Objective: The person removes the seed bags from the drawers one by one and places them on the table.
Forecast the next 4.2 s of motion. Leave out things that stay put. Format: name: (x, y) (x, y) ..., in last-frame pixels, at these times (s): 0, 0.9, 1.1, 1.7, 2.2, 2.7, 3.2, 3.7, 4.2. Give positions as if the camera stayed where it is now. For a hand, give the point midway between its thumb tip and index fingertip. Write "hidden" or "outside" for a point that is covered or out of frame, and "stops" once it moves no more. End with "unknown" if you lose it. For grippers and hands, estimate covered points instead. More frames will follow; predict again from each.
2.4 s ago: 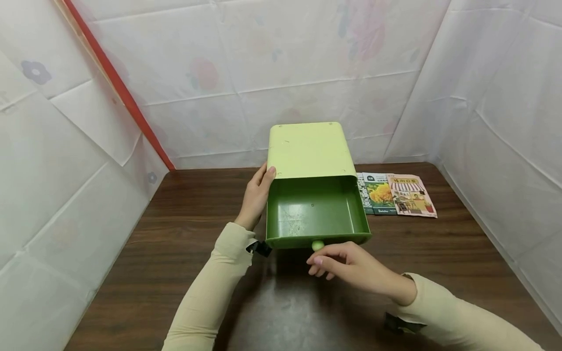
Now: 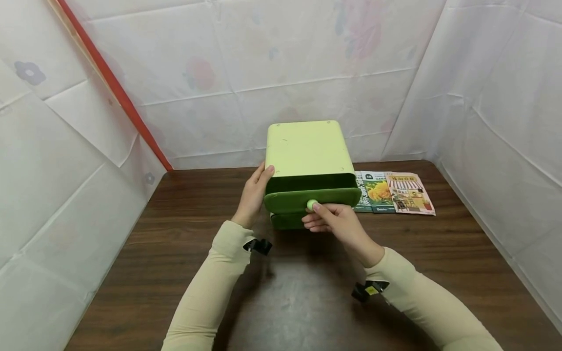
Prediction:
green drawer with round knob: (312, 195) (311, 184) stops
green drawer with round knob: hidden (300, 204) (300, 204) (300, 204) (300, 204) (308, 205) (308, 205) (309, 209) (311, 217)
right hand: (301, 208) (298, 192) (298, 192) (307, 202) (305, 214) (299, 212) (298, 212) (299, 219) (301, 233)

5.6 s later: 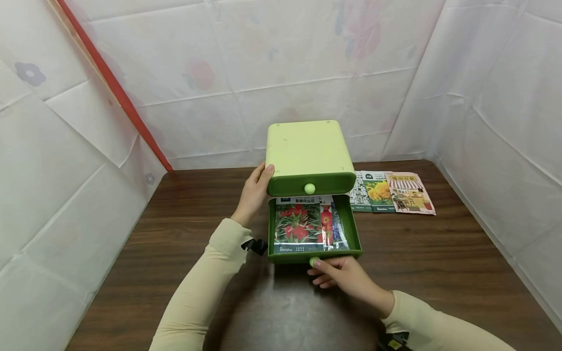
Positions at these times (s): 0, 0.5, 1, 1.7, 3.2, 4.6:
right hand: (306, 266) (306, 270) (307, 277) (316, 240) (300, 216) (303, 210)

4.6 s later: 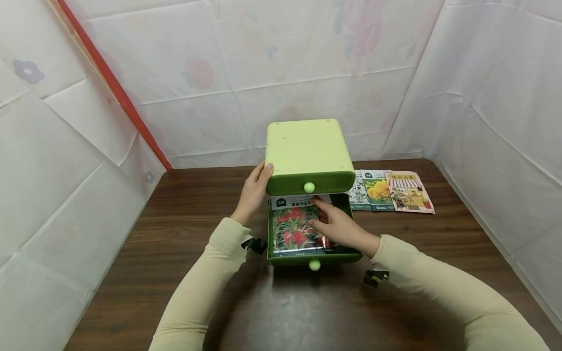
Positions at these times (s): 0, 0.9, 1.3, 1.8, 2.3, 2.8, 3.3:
seed bag with red flowers and teal band: (297, 226) (297, 227) (297, 226) (301, 223) (311, 226) (326, 237) (346, 237)
right hand: (303, 209) (310, 210) (310, 221) (311, 211) (322, 208) (332, 223) (348, 218)

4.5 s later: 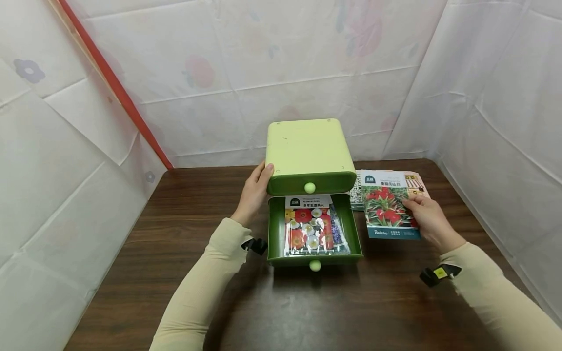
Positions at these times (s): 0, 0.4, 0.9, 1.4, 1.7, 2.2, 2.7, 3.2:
seed bag with red flowers and teal band: (387, 205) (379, 221) (375, 231) (373, 234) stops
right hand: (395, 200) (387, 218) (378, 226) (376, 230) (376, 230) (375, 231) (376, 217) unknown

